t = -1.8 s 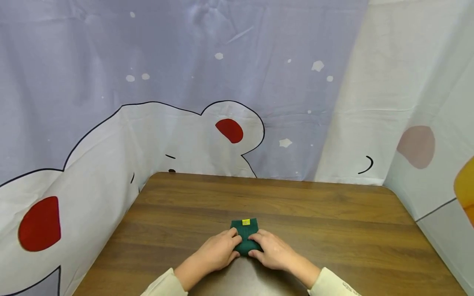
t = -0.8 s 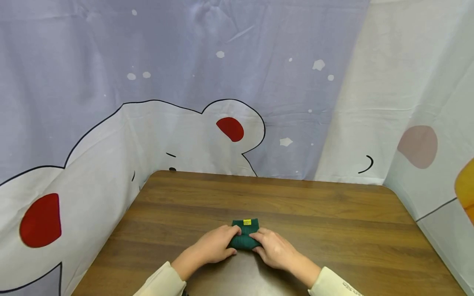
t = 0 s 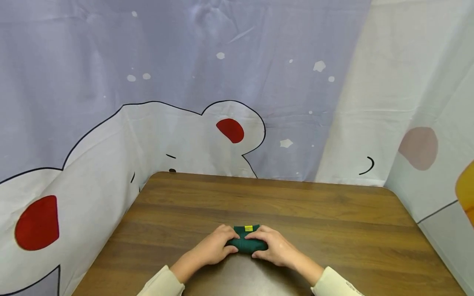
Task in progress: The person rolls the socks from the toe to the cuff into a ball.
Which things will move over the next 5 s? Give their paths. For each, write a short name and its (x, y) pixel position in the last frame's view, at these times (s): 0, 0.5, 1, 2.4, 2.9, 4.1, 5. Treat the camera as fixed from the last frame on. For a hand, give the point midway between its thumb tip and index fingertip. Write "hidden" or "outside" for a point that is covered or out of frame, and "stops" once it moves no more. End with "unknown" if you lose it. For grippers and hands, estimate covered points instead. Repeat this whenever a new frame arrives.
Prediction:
left hand: (236, 242) (238, 243) (238, 243) (240, 242) (240, 239) (240, 234) (242, 231)
right hand: (246, 244) (246, 241) (247, 242) (250, 240) (250, 241) (250, 233) (250, 233)

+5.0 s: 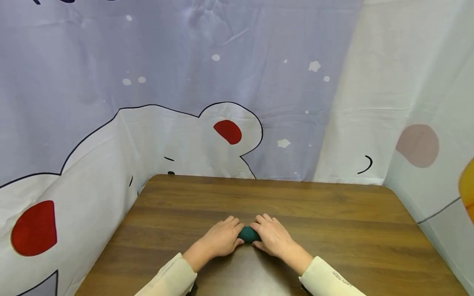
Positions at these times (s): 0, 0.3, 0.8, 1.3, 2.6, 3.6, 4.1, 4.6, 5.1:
dark green pair of socks: (249, 234) (249, 233) (251, 228) (253, 227) (258, 225) (265, 228) (262, 228) (260, 227) (260, 225)
left hand: (241, 232) (241, 230) (245, 226) (243, 221) (252, 213) (260, 216) (260, 222) (258, 220) (261, 217)
right hand: (248, 234) (249, 231) (252, 227) (257, 224) (256, 230) (262, 229) (260, 234) (267, 219) (264, 215)

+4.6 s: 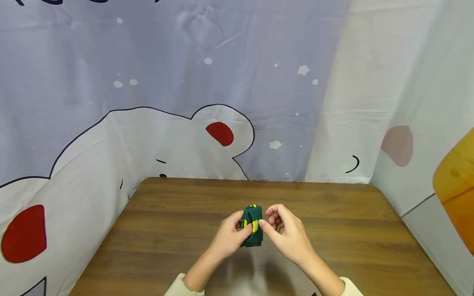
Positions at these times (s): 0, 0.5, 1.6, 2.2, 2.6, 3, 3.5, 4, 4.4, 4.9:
dark green pair of socks: (253, 226) (252, 224) (257, 226) (264, 230) (264, 232) (262, 232) (259, 231) (248, 222) (249, 228) (250, 230)
left hand: (251, 219) (253, 217) (253, 223) (257, 228) (259, 230) (257, 227) (255, 223) (243, 213) (247, 216) (248, 219)

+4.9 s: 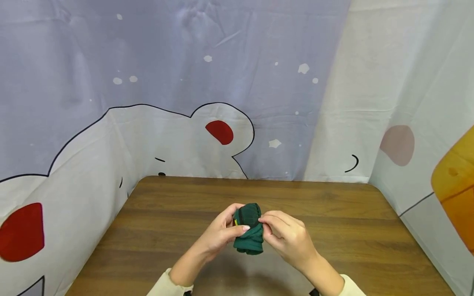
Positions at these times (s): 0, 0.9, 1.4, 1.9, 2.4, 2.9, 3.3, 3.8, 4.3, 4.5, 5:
dark green pair of socks: (249, 229) (248, 208) (253, 205) (255, 205) (257, 216) (255, 218) (257, 216) stops
left hand: (247, 217) (242, 200) (247, 200) (249, 201) (248, 201) (248, 204) (251, 205) stops
right hand: (260, 220) (254, 231) (254, 234) (263, 229) (261, 209) (257, 214) (259, 210) stops

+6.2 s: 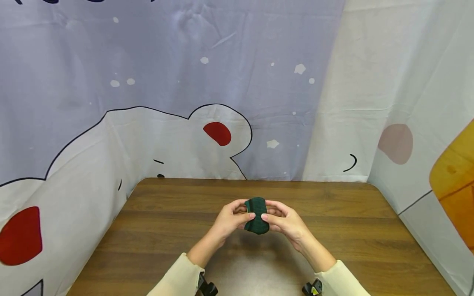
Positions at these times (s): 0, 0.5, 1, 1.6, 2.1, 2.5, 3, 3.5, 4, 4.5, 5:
dark green pair of socks: (257, 215) (257, 216) (257, 218) (257, 221) (257, 222) (257, 224) (258, 227) (258, 228) stops
left hand: (251, 208) (251, 209) (250, 210) (251, 213) (250, 215) (251, 217) (252, 219) stops
right hand: (260, 208) (260, 209) (260, 211) (260, 213) (260, 214) (260, 215) (261, 217) (261, 219) (261, 221) stops

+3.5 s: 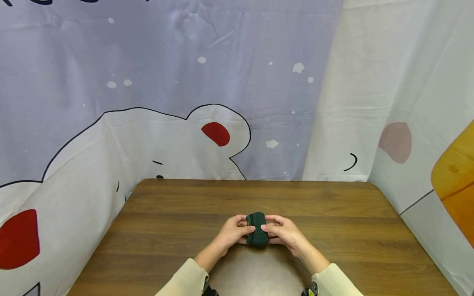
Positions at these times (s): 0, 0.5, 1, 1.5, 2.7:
left hand: (251, 222) (252, 225) (252, 225) (250, 223) (237, 218)
right hand: (260, 220) (261, 222) (260, 223) (261, 224) (277, 219)

